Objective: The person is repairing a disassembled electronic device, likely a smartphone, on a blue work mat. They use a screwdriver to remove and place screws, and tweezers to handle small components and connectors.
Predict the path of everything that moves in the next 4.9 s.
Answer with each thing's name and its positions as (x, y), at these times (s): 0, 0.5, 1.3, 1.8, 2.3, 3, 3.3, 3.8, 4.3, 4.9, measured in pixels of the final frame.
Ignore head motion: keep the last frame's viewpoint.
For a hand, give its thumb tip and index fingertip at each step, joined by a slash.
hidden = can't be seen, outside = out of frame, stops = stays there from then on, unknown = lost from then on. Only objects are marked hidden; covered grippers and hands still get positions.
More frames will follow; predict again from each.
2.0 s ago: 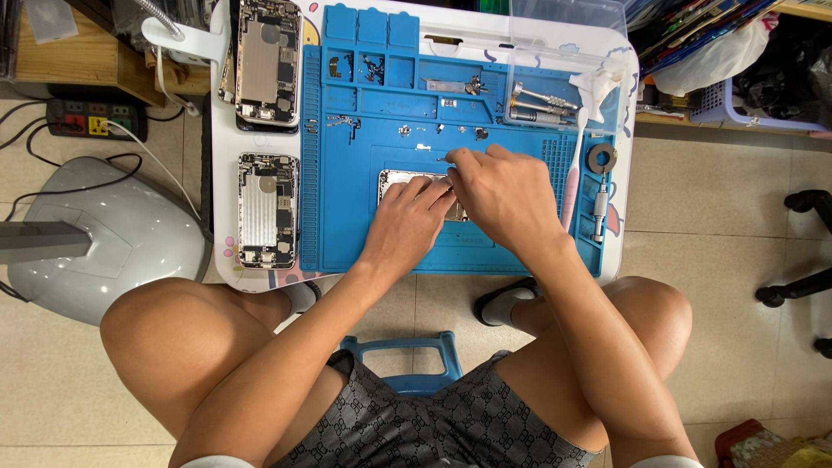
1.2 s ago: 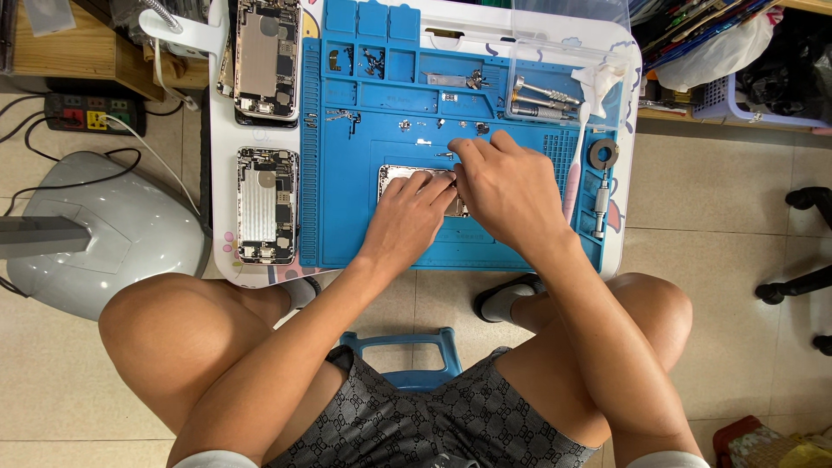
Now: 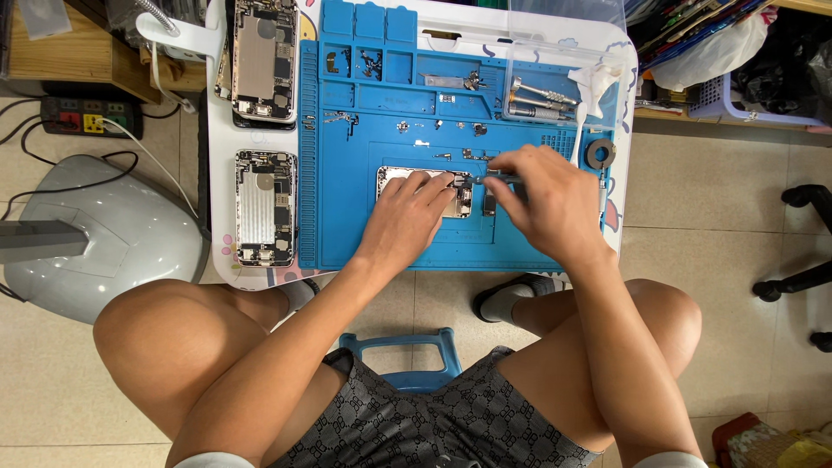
blue and silver precision screwdriver: (498, 179) (550, 167) (553, 170) (524, 174) (504, 182) (502, 183) (498, 183) stops
right hand: (488, 179)/(494, 164) (543, 160)/(548, 160) (541, 161)/(547, 161) (519, 165)/(503, 170) (489, 171)/(483, 177) (484, 174)/(480, 180) stops

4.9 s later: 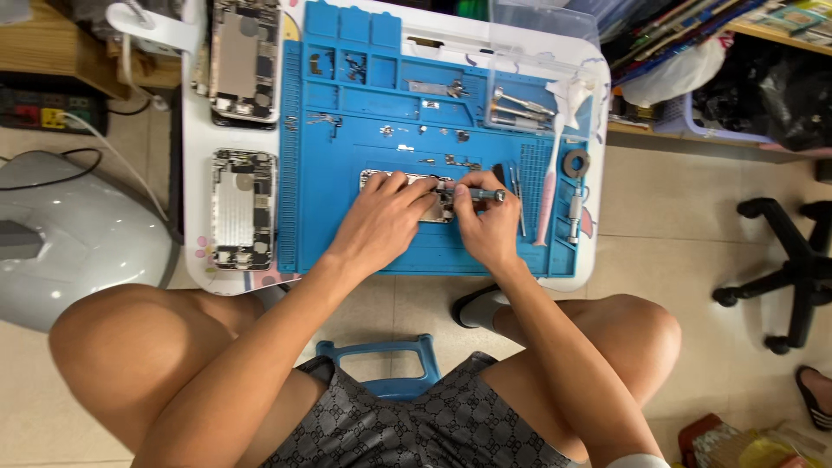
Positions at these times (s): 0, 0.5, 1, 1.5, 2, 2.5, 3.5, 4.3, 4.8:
blue and silver precision screwdriver: (477, 194) (479, 194) (477, 193) (472, 194) (456, 178) (449, 176) (433, 180) stops
right hand: (464, 182)/(457, 188) (467, 182)/(460, 189) (463, 183)/(459, 190) (454, 182)/(452, 189) (437, 177)/(441, 170) (445, 169)/(445, 166) (438, 172)/(444, 171) stops

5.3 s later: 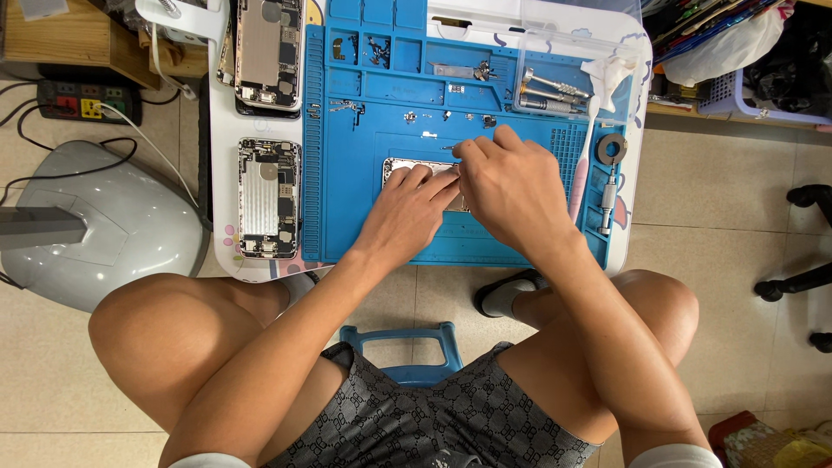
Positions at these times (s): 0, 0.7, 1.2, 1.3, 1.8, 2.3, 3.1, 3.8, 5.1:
blue and silver precision screwdriver: (466, 172) (475, 173) (470, 169) (465, 172) (467, 170) (472, 172) (472, 171) (467, 170) (548, 175)
right hand: (463, 161)/(474, 166) (482, 161)/(486, 158) (474, 174)/(474, 167) (468, 175)/(467, 170) (474, 162)/(475, 162) (475, 180)/(468, 162) (474, 182)/(476, 170) (471, 165)/(481, 164) (532, 170)/(532, 167)

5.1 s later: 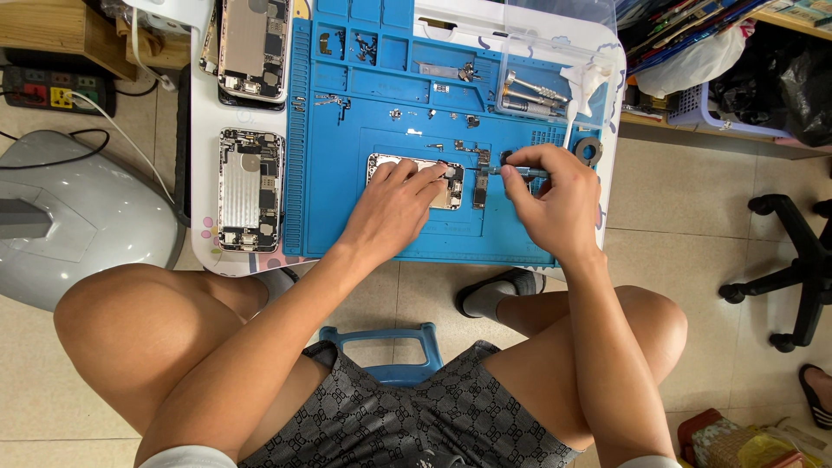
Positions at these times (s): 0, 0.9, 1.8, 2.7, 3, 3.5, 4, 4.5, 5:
blue and silver precision screwdriver: (526, 172) (555, 178) (535, 198) (501, 222) (492, 220) (510, 207) (514, 205) (534, 206) (523, 202)
left hand: (429, 198)/(440, 191) (429, 198)/(445, 181) (474, 204)/(475, 197) (423, 219)/(412, 232) (425, 217)/(412, 231) (433, 224)/(433, 218) (454, 217)/(455, 212) (463, 210)/(457, 207) (458, 207)/(451, 205)
right hand: (511, 167)/(511, 163) (553, 169)/(539, 172) (531, 188)/(520, 194) (482, 217)/(481, 219) (478, 214)/(474, 215) (499, 201)/(490, 209) (504, 197)/(494, 204) (519, 200)/(507, 203) (495, 201)/(494, 201)

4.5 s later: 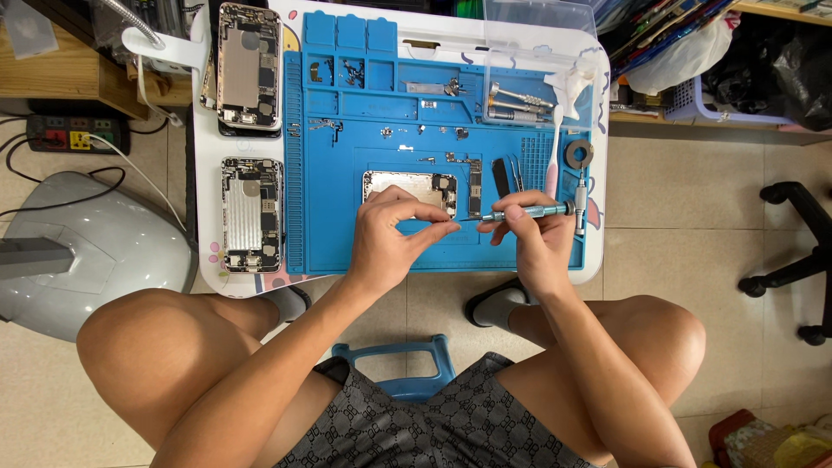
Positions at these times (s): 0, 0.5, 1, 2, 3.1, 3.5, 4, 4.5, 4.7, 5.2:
blue and silver precision screwdriver: (524, 212) (512, 208) (509, 209) (511, 181) (487, 181) (480, 184) (480, 186) (476, 187) stops
left hand: (454, 221)/(448, 218) (448, 218)/(441, 216) (449, 219)/(440, 215) (435, 231)/(441, 195) (437, 231)/(437, 203) stops
right hand: (509, 207)/(498, 210) (484, 209)/(485, 210) (476, 209)/(478, 210) (488, 170)/(484, 181) (467, 176)/(465, 185) (459, 180)/(462, 188) (457, 180)/(459, 190) stops

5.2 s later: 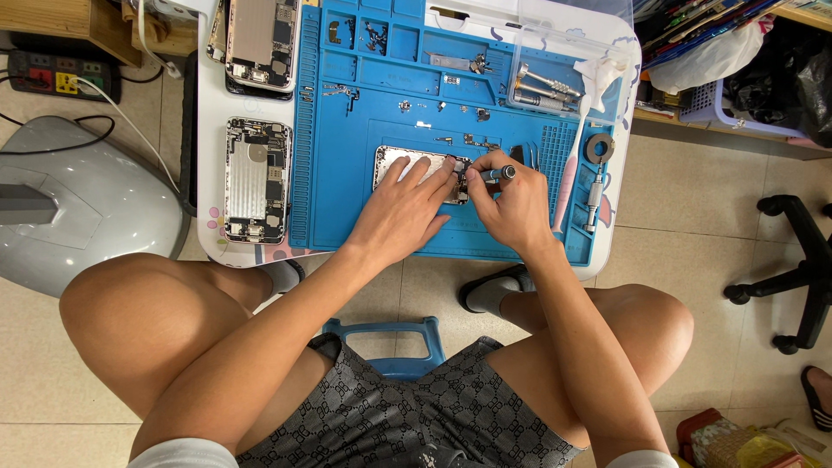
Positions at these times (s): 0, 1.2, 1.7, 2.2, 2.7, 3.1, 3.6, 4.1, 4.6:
blue and silver precision screwdriver: (491, 174) (472, 167) (466, 169) (467, 163) (461, 165) (465, 168) (461, 169) (466, 161) (460, 165)

